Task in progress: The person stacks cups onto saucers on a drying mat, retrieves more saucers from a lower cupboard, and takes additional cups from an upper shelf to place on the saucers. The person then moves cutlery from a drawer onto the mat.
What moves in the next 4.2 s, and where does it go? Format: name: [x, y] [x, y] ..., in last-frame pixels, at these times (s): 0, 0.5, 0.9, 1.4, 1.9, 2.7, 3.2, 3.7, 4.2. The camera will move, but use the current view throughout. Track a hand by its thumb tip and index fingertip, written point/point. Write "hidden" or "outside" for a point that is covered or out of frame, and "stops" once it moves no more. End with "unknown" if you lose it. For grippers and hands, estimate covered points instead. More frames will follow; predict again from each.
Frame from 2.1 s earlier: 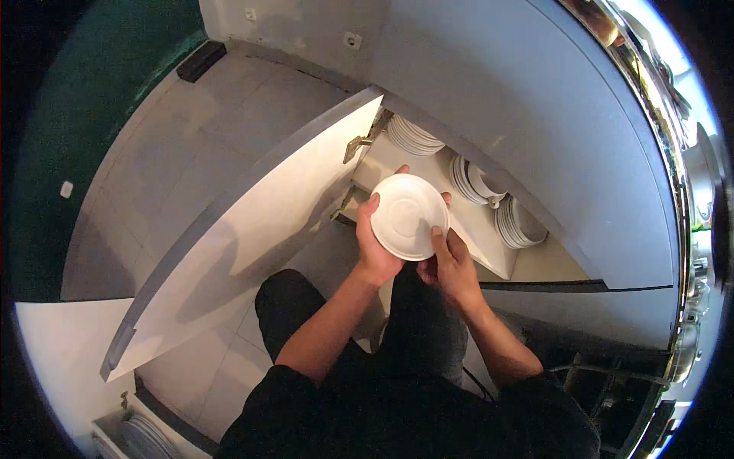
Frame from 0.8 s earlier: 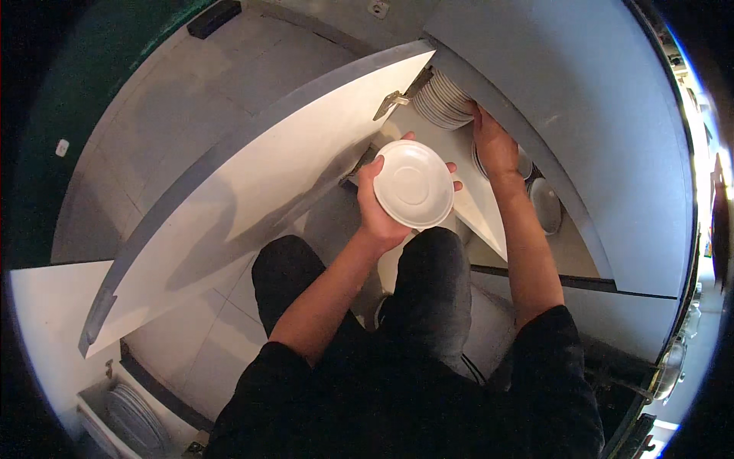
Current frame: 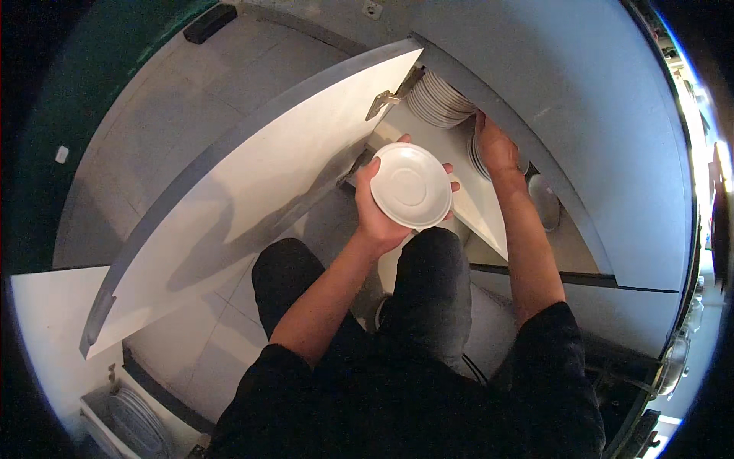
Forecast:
white saucer: [411, 185] [411, 185] [408, 196] [426, 257] hidden [650, 96] [655, 90] hidden hidden
white saucer: [454, 91] [461, 100] [455, 165] [492, 351] hidden hidden hidden hidden hidden
left hand: [371, 156]/[416, 137] [371, 157]/[415, 138] [373, 160]/[420, 153] [388, 293]/[394, 285] unknown
right hand: [479, 110]/[487, 102] [482, 132]/[481, 121] [473, 210]/[467, 198] [512, 398]/[523, 401] unknown

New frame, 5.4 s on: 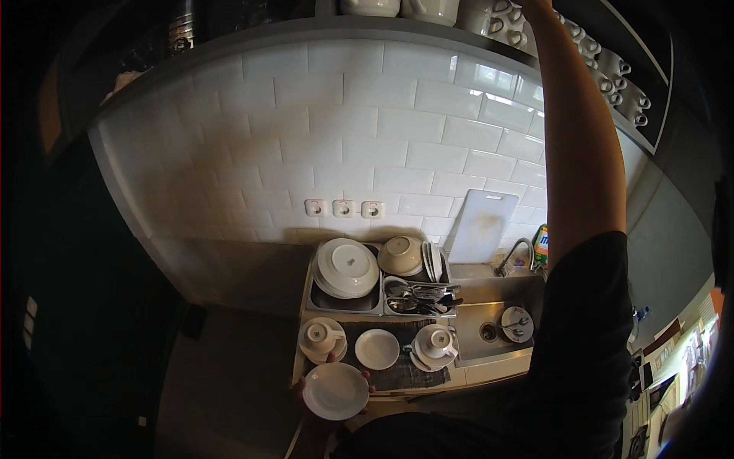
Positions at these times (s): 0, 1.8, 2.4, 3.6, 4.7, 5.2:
white saucer: [336, 391] [343, 383] [339, 386] [341, 389] [378, 346] [378, 345]
left hand: [296, 376]/[337, 353] [310, 366]/[347, 349] [309, 370]/[345, 356] [315, 381]/[344, 361] [361, 344]/[357, 336] [361, 343]/[355, 332]

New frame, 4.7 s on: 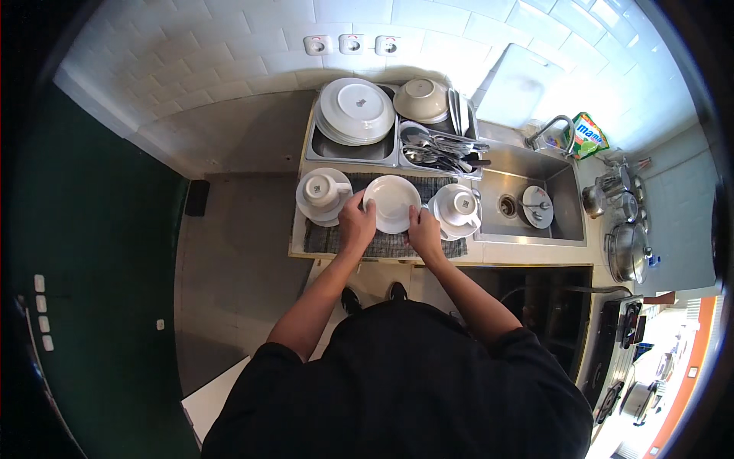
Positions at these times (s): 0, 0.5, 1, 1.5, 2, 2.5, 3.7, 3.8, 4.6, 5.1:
left hand: [372, 200]/[367, 191] [372, 199]/[365, 185] [374, 204]/[363, 186] [377, 210]/[360, 186] [384, 229]/[369, 203] [350, 253]/[339, 227] [352, 240]/[346, 215] [359, 235]/[354, 210] [404, 228]/[414, 180] [389, 213]/[407, 179]
right hand: [410, 207]/[412, 223] [410, 201]/[412, 217] [412, 200]/[417, 210] [415, 245]/[425, 254] unknown

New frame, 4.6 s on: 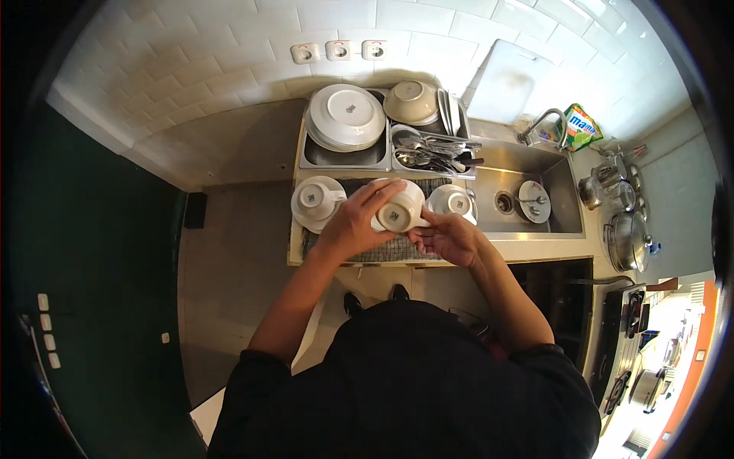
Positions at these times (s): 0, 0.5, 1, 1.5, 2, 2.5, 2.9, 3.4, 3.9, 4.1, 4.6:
white cup: [397, 210] [390, 199] [389, 198] [386, 200] stops
metal teaspoon: [425, 217] [425, 217] [425, 217] [425, 217] [425, 217] [425, 217] [431, 222] [440, 241] [481, 250] [477, 233] [464, 230]
left hand: [397, 233]/[405, 185] [383, 219]/[399, 183] [378, 218]/[398, 187] [376, 218]/[394, 189] [374, 219]/[394, 181] [372, 219]/[398, 175] [367, 229]/[395, 185] [361, 233]/[387, 189] [407, 243]/[418, 214] [435, 246]/[429, 227] [424, 251]/[417, 236]
right hand: [425, 207]/[411, 220] [434, 235]/[420, 242] [433, 247]/[421, 250] [427, 253]/[417, 256] [444, 243]/[434, 253] [445, 242]/[449, 243] [439, 239]/[447, 238] [440, 252]/[441, 256] [465, 266]/[456, 269] [461, 247]/[455, 251] [446, 241]/[444, 248]

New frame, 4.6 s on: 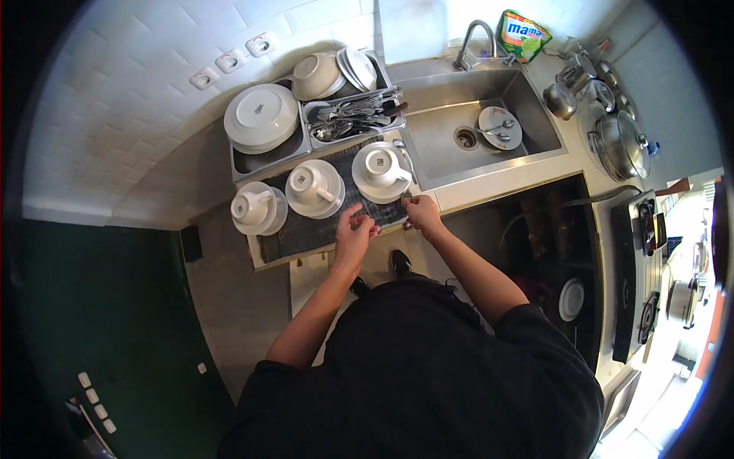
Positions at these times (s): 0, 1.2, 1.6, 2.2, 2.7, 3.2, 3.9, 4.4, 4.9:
left hand: [369, 220]/[361, 206] [373, 204]/[365, 197] [384, 206]/[376, 201] [379, 204]/[369, 205] [379, 232]/[371, 235] [360, 321]/[357, 322] [397, 380]/[401, 380] [402, 387]/[405, 384] [394, 380]/[397, 378]
right hand: [402, 199]/[404, 206] [397, 205]/[401, 211] [391, 207]/[394, 211] [417, 180]/[416, 189] [420, 210]/[425, 224] [380, 267]/[395, 261] [325, 368]/[326, 361] [343, 399]/[343, 394] [377, 407]/[374, 405]

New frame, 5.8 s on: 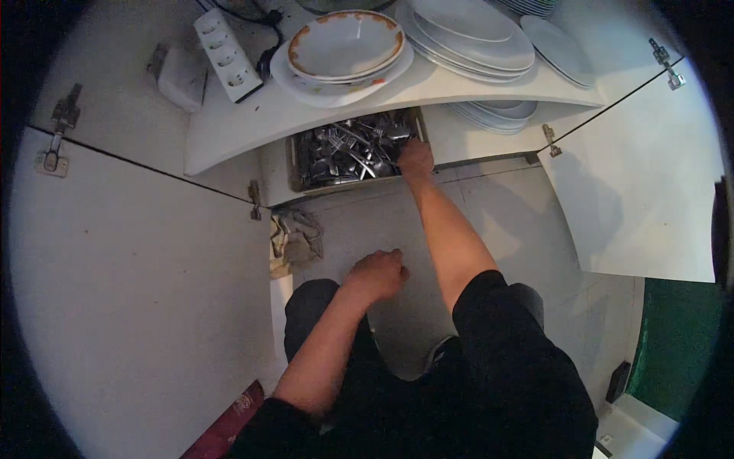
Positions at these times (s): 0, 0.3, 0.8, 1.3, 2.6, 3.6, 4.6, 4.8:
metal teaspoon: hidden hidden [409, 142] [403, 176] [360, 177] [374, 181] [351, 182] [341, 189]
metal teaspoon: hidden hidden hidden hidden [404, 138] [389, 196] [352, 184] [344, 191]
metal teaspoon: hidden hidden hidden hidden hidden hidden [418, 137] [407, 153]
left hand: [402, 272]/[392, 265] [406, 270]/[396, 262] [411, 264]/[402, 257] [403, 195]/[394, 190] [370, 183]/[370, 189] [385, 176]/[391, 185] [355, 179]/[367, 182] [351, 180]/[360, 185]
right hand: [405, 152]/[406, 153] [408, 147]/[410, 150] [414, 140]/[418, 142] [403, 175]/[409, 173] [413, 150]/[419, 150] [397, 200]/[394, 199] [422, 148]/[431, 147] [408, 157]/[417, 158]

